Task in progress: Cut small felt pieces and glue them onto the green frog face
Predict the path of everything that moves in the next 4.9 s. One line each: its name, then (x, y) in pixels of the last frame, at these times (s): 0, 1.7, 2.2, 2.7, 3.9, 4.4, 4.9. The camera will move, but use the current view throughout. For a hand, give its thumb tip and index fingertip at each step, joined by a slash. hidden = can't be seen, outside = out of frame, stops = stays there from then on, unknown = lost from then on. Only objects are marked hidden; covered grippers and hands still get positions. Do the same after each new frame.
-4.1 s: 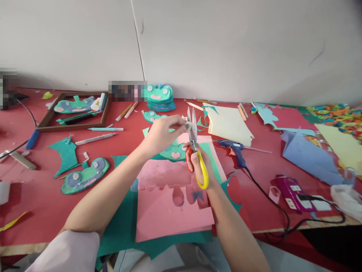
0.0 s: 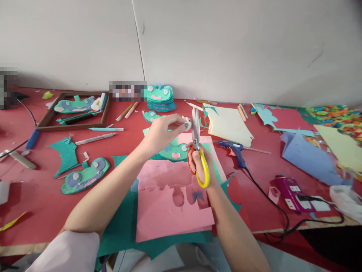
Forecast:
left hand: (188, 125)/(188, 129) (186, 123)/(182, 120) (194, 126)/(186, 130) (194, 126)/(187, 130) (191, 126)/(185, 130) (189, 126)/(183, 130) (185, 127)/(181, 124)

